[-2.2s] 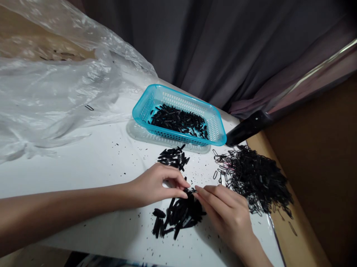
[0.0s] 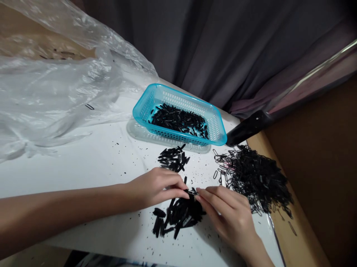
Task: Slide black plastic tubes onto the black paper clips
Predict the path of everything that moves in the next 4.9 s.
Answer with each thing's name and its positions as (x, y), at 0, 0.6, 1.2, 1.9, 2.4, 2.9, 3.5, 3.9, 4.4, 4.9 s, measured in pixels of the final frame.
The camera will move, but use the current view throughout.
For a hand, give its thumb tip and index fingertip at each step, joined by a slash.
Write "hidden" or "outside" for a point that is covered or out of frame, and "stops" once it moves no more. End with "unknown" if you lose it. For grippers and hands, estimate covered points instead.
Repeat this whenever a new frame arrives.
left hand: (188, 196)/(185, 195) (188, 195)/(184, 197) (188, 193)/(188, 194) (189, 198)/(188, 193) (190, 198)/(186, 194) (188, 192)/(185, 192) (188, 193)/(192, 186) (188, 198)/(194, 186) (189, 193)/(191, 189) (189, 195)/(191, 191)

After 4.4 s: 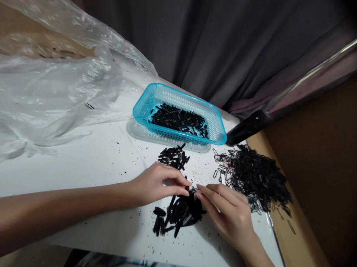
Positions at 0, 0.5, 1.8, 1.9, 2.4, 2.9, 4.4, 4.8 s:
small black plastic tube: (188, 189) (189, 190) (188, 184) (184, 171) hidden hidden hidden hidden
left hand: (189, 192)/(191, 189) (190, 194)/(191, 190) (189, 193)/(194, 182) (185, 175)/(192, 171) (178, 168)/(185, 169) (186, 182)/(184, 188) (188, 197)/(194, 194) (188, 197)/(193, 195)

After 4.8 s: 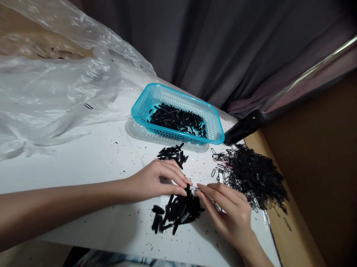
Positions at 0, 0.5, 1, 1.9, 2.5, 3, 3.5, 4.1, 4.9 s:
small black tool with a metal tip: (197, 188) (196, 190) (196, 210) (195, 194) (195, 215) (200, 187) (200, 185) (200, 183) hidden
left hand: (186, 195)/(191, 193) (186, 193)/(191, 193) (187, 191)/(188, 193) (188, 197)/(185, 199) (186, 192)/(187, 194) (180, 167)/(167, 176) (182, 188)/(180, 190) (182, 183)/(182, 186) (182, 183)/(183, 175)
right hand: (203, 194)/(196, 189) (201, 193)/(196, 193) (200, 208)/(195, 210) (200, 199)/(194, 194) (201, 213)/(195, 213) (204, 190)/(198, 189) (196, 207)/(189, 202) (202, 187)/(197, 182) (189, 186)/(186, 184)

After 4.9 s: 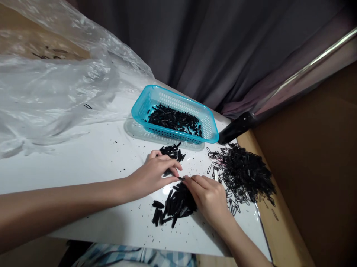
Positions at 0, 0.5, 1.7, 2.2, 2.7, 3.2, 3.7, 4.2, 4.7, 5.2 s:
small black plastic tube: (180, 178) (181, 178) (186, 177) (185, 180) (186, 182) (186, 178) (186, 182) stops
small black tool with a metal tip: hidden hidden (197, 182) (195, 182) (194, 184) (207, 197) (194, 186) stops
left hand: (180, 179)/(180, 172) (178, 178)/(175, 180) (185, 185)/(178, 179) (185, 188)/(180, 182) (186, 188)/(180, 183) (187, 183)/(179, 181) (184, 191)/(179, 184) stops
right hand: (186, 181)/(184, 180) (188, 181)/(186, 180) (201, 186)/(194, 178) (200, 185)/(194, 179) (200, 188)/(193, 184) (209, 191)/(203, 192) (199, 190)/(193, 186) (198, 190)/(193, 186) (199, 189)/(193, 184) (197, 189)/(191, 185)

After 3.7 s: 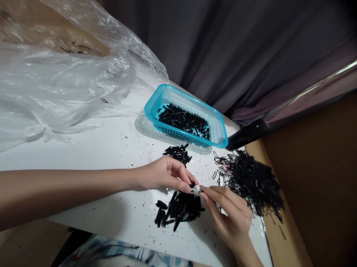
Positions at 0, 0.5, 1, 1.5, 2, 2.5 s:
small black plastic tube: (192, 185) (191, 185) (191, 184) (190, 184) (192, 193) (194, 190)
small black tool with a metal tip: (201, 191) (200, 190) (200, 189) (198, 189) (213, 189) (203, 192)
left hand: (190, 195)/(185, 187) (190, 194)/(186, 188) (191, 194)/(186, 186) (191, 193)/(184, 187) (191, 200)/(186, 196) (192, 199)/(186, 192)
right hand: (206, 195)/(200, 190) (205, 196)/(200, 190) (205, 195)/(200, 188) (203, 194)/(197, 189) (213, 191)/(208, 192) (204, 196)/(199, 189)

